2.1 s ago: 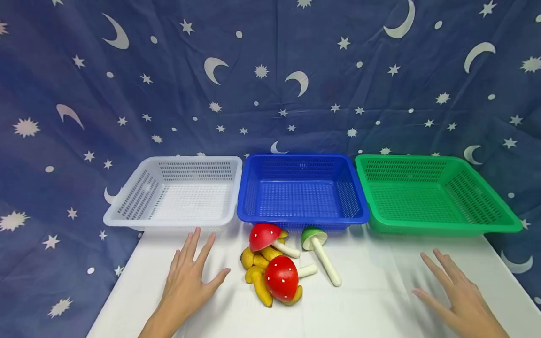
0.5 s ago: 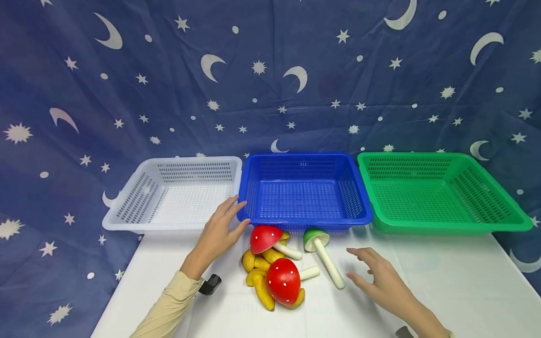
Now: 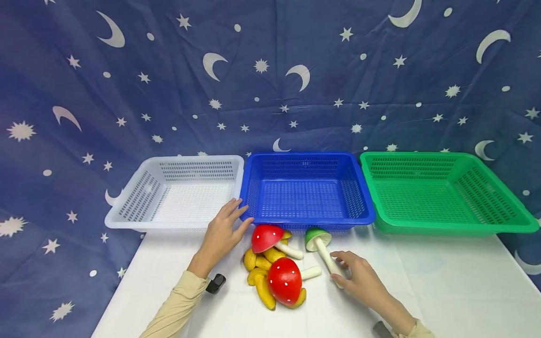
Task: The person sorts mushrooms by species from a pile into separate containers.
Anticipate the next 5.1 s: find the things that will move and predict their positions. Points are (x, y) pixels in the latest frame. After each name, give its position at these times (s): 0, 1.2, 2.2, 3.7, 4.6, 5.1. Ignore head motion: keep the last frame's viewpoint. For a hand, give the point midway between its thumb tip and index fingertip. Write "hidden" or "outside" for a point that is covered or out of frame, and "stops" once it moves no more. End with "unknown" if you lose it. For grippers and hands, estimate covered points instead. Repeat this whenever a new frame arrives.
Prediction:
green-capped mushroom with white stem: (324, 252) (329, 251) (360, 221) (387, 186) (391, 187) (389, 192)
right hand: (330, 265) (341, 269) (372, 241) (394, 200) (395, 199) (391, 202)

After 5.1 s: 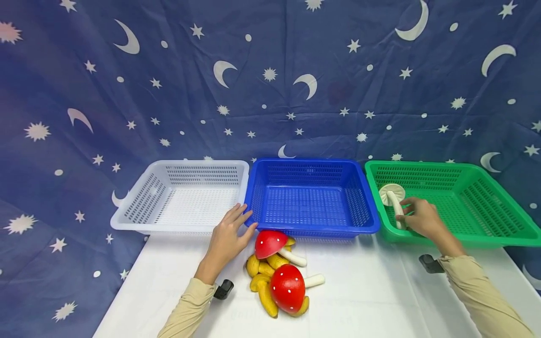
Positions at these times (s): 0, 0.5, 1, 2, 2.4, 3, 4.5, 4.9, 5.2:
right hand: (397, 211) (392, 216) (394, 216) (390, 217) (378, 230) (353, 253) (307, 288) (307, 283) (307, 282)

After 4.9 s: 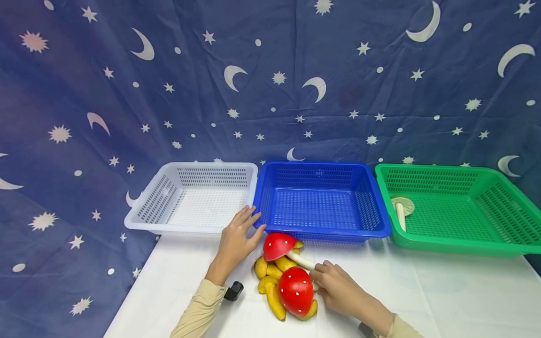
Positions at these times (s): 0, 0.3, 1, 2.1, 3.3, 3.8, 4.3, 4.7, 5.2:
red spotted mushroom with white stem: (301, 289) (299, 289) (311, 262) (330, 217) (345, 192) (345, 194) (345, 197) (346, 202) (345, 205)
right hand: (315, 286) (315, 285) (324, 268) (344, 230) (352, 207) (352, 208) (349, 209) (348, 211) (349, 216)

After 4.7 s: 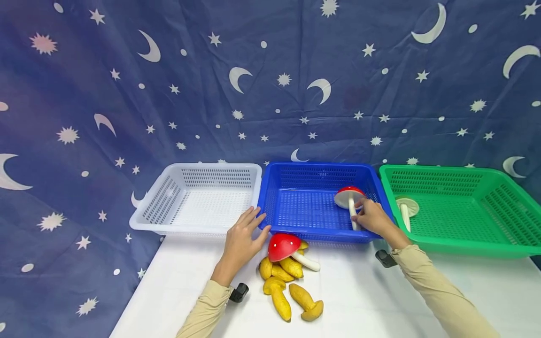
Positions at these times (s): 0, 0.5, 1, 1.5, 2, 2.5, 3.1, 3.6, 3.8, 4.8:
right hand: (352, 212) (354, 217) (354, 215) (344, 217) (331, 232) (321, 246) (309, 258) (304, 264) (303, 262) (306, 259)

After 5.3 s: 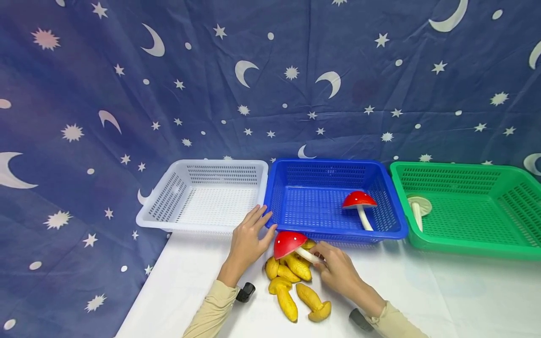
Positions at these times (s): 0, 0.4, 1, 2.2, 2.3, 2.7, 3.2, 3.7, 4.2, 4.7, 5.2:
red spotted mushroom with white stem: (295, 248) (295, 251) (299, 247) (323, 203) (323, 200) (328, 192) (330, 194) (323, 206) (328, 206) stops
left hand: (272, 220) (273, 220) (272, 220) (273, 220) (273, 220) (272, 220) (273, 220) (273, 221) (268, 224) (271, 247) (278, 274)
right hand: (314, 259) (314, 264) (315, 261) (332, 225) (333, 221) (335, 212) (335, 210) (331, 216) (344, 218) (376, 216) (386, 217)

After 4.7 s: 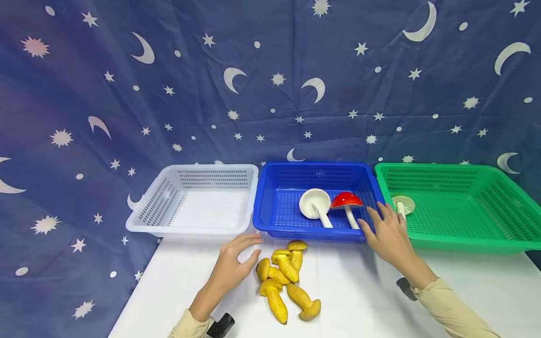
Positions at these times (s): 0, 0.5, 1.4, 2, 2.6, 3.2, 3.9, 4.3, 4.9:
yellow mushroom with thick stem: (274, 300) (274, 300) (276, 303) (276, 304) (279, 307) (270, 291) (254, 269) (248, 252) (235, 230)
left hand: (260, 247) (267, 273) (269, 294) (269, 297) (271, 304) (262, 288) (246, 267) (240, 252) (227, 230)

